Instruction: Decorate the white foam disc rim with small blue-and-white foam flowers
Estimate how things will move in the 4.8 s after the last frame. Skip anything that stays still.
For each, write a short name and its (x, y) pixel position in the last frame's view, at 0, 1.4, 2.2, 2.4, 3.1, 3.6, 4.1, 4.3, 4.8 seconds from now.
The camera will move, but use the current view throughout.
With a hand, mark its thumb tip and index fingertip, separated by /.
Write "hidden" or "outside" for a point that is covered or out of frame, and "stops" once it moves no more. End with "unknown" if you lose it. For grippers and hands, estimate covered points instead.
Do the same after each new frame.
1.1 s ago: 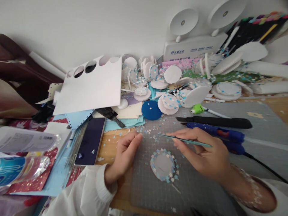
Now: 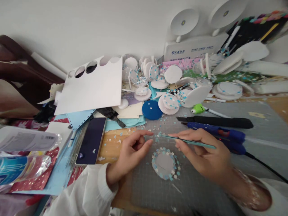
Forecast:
teal tweezers: (188, 142) (192, 145) (191, 150) (185, 151) (186, 150) (181, 152) (189, 146) (188, 148) (190, 149)
left hand: (151, 140)/(152, 135) (150, 137)/(150, 138) (151, 139)/(150, 141) (156, 144)/(155, 140) (151, 136)/(152, 141) (148, 132)/(147, 144) (152, 137)/(155, 142) (156, 140)/(161, 143) (158, 143)/(163, 145)
right hand: (177, 142)/(177, 141) (182, 146)/(185, 143) (182, 152)/(184, 148) (180, 154)/(180, 150) (177, 152)/(174, 145) (175, 153)/(174, 153) (181, 146)/(185, 147) (181, 147)/(184, 149) (183, 148)/(187, 155)

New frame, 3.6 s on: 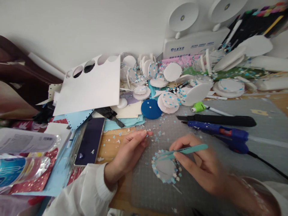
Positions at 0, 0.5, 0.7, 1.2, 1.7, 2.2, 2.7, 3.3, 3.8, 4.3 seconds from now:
teal tweezers: (181, 152) (189, 146) (187, 148) (189, 150) (195, 150) (232, 147) (213, 162) (184, 161) (189, 149) (185, 148)
white foam disc with flower-trimmed rim: (166, 166) (166, 166) (162, 160) (163, 159) (164, 160) (169, 170) stops
small blue foam flower: hidden hidden hidden (159, 147) (160, 147) (179, 137) (166, 144) (160, 142) (159, 149) (156, 152)
left hand: (146, 132)/(146, 144) (151, 137)/(154, 143) (155, 141)/(160, 143) (156, 143)/(162, 145) (151, 144)/(156, 130) (168, 183)/(173, 152) (149, 138)/(146, 138) (151, 139)/(153, 136) (157, 156)/(163, 147) (160, 157)/(160, 152)
right hand: (175, 153)/(174, 153) (181, 146)/(184, 147) (181, 147)/(183, 150) (182, 148)/(186, 156) (185, 147)/(189, 155) (215, 143)/(224, 149) (198, 156)/(192, 169) (186, 165)/(178, 171) (182, 147)/(188, 155) (180, 147)/(187, 152)

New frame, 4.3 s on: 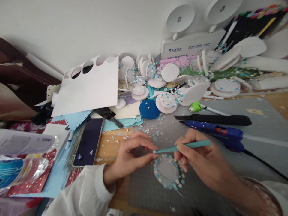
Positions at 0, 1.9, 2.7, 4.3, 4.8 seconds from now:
teal tweezers: (182, 147) (140, 157) (147, 161) stops
blue hot glue gun: (216, 131) (216, 131) (208, 134) (214, 131) (225, 129)
small blue foam flower: (154, 152) (149, 132) (162, 141) (162, 142) (158, 138)
left hand: (158, 157)/(158, 151) (151, 143)/(144, 156) (162, 151)/(151, 163) (162, 152)/(151, 165) (157, 149)/(156, 161)

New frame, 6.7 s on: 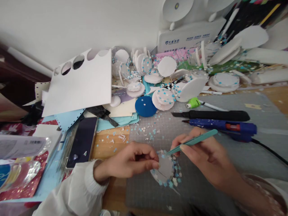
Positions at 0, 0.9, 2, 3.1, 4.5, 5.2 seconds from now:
teal tweezers: (191, 143) (188, 145) (185, 144) (193, 158) (182, 144) (184, 143)
right hand: (181, 145)/(183, 150) (179, 148)/(179, 150) (178, 148)/(179, 149) (184, 162)/(180, 159) (175, 146)/(177, 149) (177, 147)/(178, 147)

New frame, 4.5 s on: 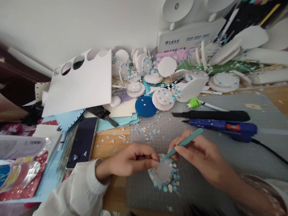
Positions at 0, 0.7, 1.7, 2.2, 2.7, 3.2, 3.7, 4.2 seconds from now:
teal tweezers: (182, 145) (184, 144) (184, 145) (183, 146) (185, 145) (188, 145) (187, 146) (203, 140)
white foam disc with flower-trimmed rim: (162, 172) (162, 171) (162, 172) (162, 172) (163, 168) stops
left hand: (162, 164)/(154, 171) (160, 164)/(154, 170) (161, 164)/(153, 170) (160, 164)/(153, 170) (160, 162)/(157, 170) (163, 159)/(156, 164) (165, 159)/(157, 167) (164, 160)/(157, 168)
right hand: (175, 146)/(177, 149) (177, 147)/(179, 148) (176, 148)/(179, 150) (175, 149)/(175, 149) (177, 149)/(177, 150) (179, 150)/(180, 150) (179, 152)/(178, 152) (188, 144)/(190, 144)

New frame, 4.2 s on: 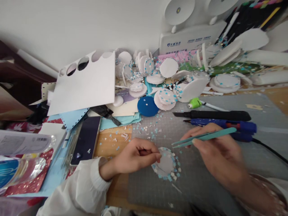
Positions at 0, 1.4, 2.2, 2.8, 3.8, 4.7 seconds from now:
teal tweezers: (203, 137) (190, 152) (189, 152) (213, 138) (215, 136) (194, 138)
white foam disc with flower-trimmed rim: (165, 163) (164, 163) (164, 161) (164, 161) (162, 157) (161, 162)
left hand: (165, 157)/(158, 165) (163, 149)/(156, 163) (155, 148)/(155, 149) (171, 191)/(166, 140) (163, 171)/(165, 146) (174, 184)/(167, 149)
right hand: (189, 141)/(191, 141) (182, 151)/(183, 158) (181, 151)/(182, 158) (198, 141)/(198, 138) (197, 135)/(201, 134) (183, 136)/(187, 138)

